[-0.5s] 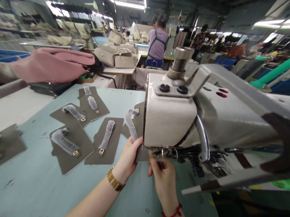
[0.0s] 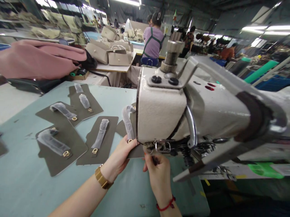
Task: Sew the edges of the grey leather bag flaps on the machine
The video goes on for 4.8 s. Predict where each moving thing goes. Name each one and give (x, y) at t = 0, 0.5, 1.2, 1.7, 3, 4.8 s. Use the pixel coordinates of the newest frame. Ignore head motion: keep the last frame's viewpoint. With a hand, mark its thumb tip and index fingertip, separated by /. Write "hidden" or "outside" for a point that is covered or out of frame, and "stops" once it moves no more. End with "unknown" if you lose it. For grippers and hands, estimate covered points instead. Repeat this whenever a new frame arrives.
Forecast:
grey leather flap with wrapped handle: (133, 131) (133, 132) (133, 128) (130, 125) (122, 157) (114, 166)
small dark thread snips: (155, 160) (155, 161) (148, 174) (144, 185) (163, 189) (137, 163)
left hand: (143, 140)/(143, 138) (141, 150)/(141, 155) (142, 145)/(140, 149) (140, 144)/(138, 150) (149, 158)/(154, 167) unknown
right hand: (147, 151)/(147, 170) (146, 153)/(146, 172) (144, 169)/(141, 178) (146, 180)/(142, 180) (163, 186)/(158, 182) (137, 165)/(137, 163)

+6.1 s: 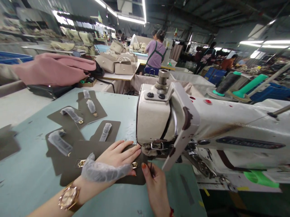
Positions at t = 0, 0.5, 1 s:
grey leather flap with wrapped handle: (103, 163) (110, 158) (111, 156)
left hand: (135, 172)/(138, 154) (136, 163)/(139, 147) (134, 158)/(137, 148)
right hand: (144, 163)/(141, 175) (145, 161)/(144, 174) (145, 166)/(138, 180)

